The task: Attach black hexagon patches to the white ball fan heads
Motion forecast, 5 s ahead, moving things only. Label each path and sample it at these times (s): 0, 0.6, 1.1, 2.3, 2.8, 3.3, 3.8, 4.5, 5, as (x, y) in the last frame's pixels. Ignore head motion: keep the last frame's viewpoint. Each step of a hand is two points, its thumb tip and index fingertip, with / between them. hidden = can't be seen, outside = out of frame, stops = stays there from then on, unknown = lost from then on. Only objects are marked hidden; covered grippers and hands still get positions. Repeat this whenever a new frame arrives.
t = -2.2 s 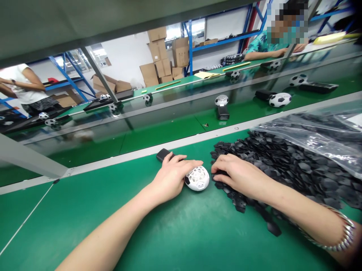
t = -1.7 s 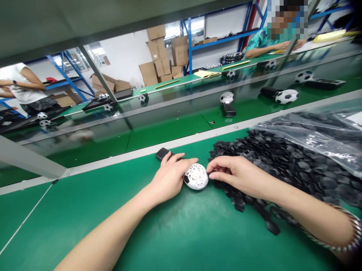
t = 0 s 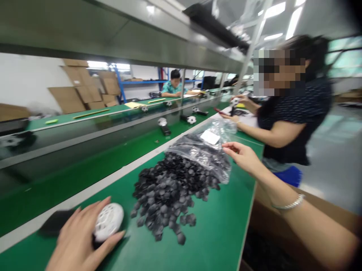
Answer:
white ball fan with black handle: (107, 222) (110, 225) (114, 227) (114, 229) (115, 228) (111, 229) (110, 228) (109, 236) (109, 236)
black hexagon patch: hidden hidden hidden (121, 225) (119, 227) (113, 239) (112, 238) (99, 251) (99, 251)
left hand: (118, 231)/(111, 203) (122, 242)/(116, 204) (131, 240)/(115, 207) (121, 245)/(118, 210) (122, 245)/(118, 211) (122, 242)/(119, 209) (121, 242)/(120, 210) (112, 255)/(124, 211) (122, 253)/(124, 214)
right hand: (221, 149)/(221, 149) (134, 215)/(131, 216) (138, 212)/(133, 213) (124, 224)/(121, 228) (124, 224)/(119, 229) (118, 234)/(119, 240) (118, 227)/(123, 230) (142, 205)/(139, 206) (118, 232)/(113, 243)

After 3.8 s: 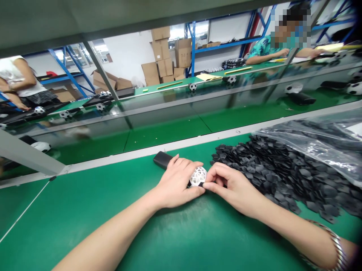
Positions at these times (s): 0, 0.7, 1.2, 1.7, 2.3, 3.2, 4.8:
black hexagon patch: (201, 184) (191, 186) (191, 186) hidden hidden hidden hidden
black hexagon patch: hidden hidden (206, 189) (204, 187) (202, 185) (190, 182) hidden
left hand: (206, 191)/(206, 167) (199, 195)/(212, 170) (208, 199)/(211, 172) (207, 190)/(211, 175) (211, 194)/(208, 175) (197, 188)/(201, 166) (199, 184)/(200, 168)
right hand: (206, 179)/(210, 184) (220, 174)/(215, 173) (209, 183)/(205, 188) (203, 182)/(208, 181) (216, 181)/(220, 182) (212, 177)/(206, 177) (201, 178)/(200, 180)

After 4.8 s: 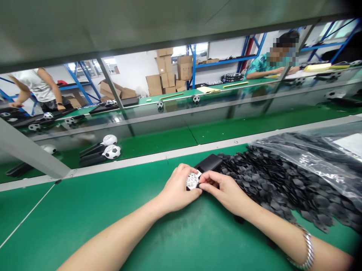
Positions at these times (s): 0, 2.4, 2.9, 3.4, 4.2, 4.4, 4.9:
white ball fan with black handle: (193, 181) hidden hidden (209, 128) stops
white ball fan with black handle: (110, 140) hidden hidden (218, 169) (207, 167) stops

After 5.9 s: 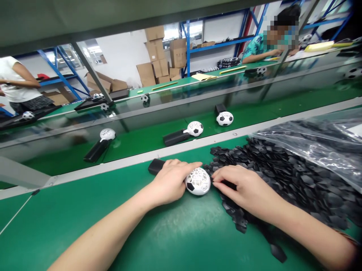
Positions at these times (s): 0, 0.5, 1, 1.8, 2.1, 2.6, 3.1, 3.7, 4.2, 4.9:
white ball fan with black handle: (197, 181) (196, 180) (196, 177) (185, 188) (184, 186) (184, 186) (185, 183) (183, 181) (179, 179) (181, 182)
black hexagon patch: hidden (208, 188) (202, 185) (185, 193) (180, 191) (180, 191) (180, 190) (177, 186) hidden hidden
black hexagon patch: hidden hidden hidden hidden hidden (195, 192) (193, 189) (189, 187) (177, 184) (177, 189)
left hand: (181, 179)/(202, 166) (202, 201)/(201, 163) (210, 194)/(200, 169) (193, 202)/(194, 171) (192, 202)/(198, 175) (193, 202)/(198, 175) (195, 196)/(198, 176) (194, 195)/(191, 170) (187, 190)/(190, 169) (187, 196)/(195, 173)
right hand: (216, 181)/(215, 186) (213, 184)/(207, 189) (207, 183)/(207, 188) (206, 168)/(203, 169) (213, 171)/(207, 171) (199, 188)/(198, 193) (196, 186)/(199, 190) (206, 179)/(201, 179) (209, 174)/(207, 178) (202, 183)/(195, 185)

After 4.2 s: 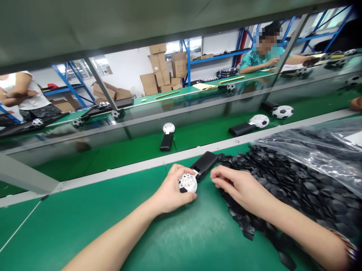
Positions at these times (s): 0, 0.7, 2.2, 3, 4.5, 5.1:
white ball fan with black handle: (188, 184) (189, 187) (185, 125) (199, 129) stops
white ball fan with black handle: (169, 129) (169, 129) (169, 129) hidden (213, 175) (207, 177)
left hand: (194, 196)/(196, 175) (194, 202)/(201, 178) (166, 138)/(162, 133) unknown
right hand: (214, 180)/(213, 184) (208, 189)/(202, 191) (229, 169)/(229, 166) (232, 168)/(225, 169) (225, 173)/(219, 173) (223, 173)/(217, 173)

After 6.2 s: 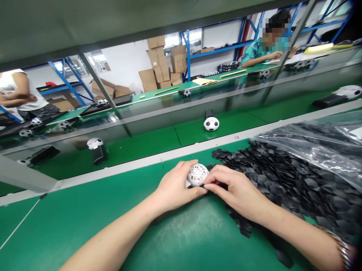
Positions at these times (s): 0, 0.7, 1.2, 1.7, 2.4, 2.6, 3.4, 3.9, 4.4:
white ball fan with black handle: (198, 175) (199, 178) (196, 179) (195, 178) (195, 177) (196, 177) (195, 179) (192, 181) (192, 182)
black hexagon patch: (203, 185) (201, 186) (189, 185) (188, 185) (188, 184) (187, 185) (185, 185) hidden hidden
black hexagon patch: hidden hidden hidden (204, 186) (201, 184) (201, 184) (198, 187) (187, 186) (185, 188)
left hand: (205, 192)/(200, 163) (192, 189)/(198, 165) (179, 181)/(200, 164) (207, 198)/(196, 163) (206, 191)/(197, 167) (205, 192)/(197, 167) (203, 200)/(198, 168) (197, 196)/(203, 171) (197, 199)/(203, 173)
right hand: (208, 184)/(207, 190) (212, 169)/(206, 165) (219, 173)/(212, 172) (209, 183)/(204, 187) (204, 182)/(210, 181) (203, 184)/(208, 183) (208, 173)/(205, 172) (213, 175)/(209, 177) (213, 176)/(208, 178)

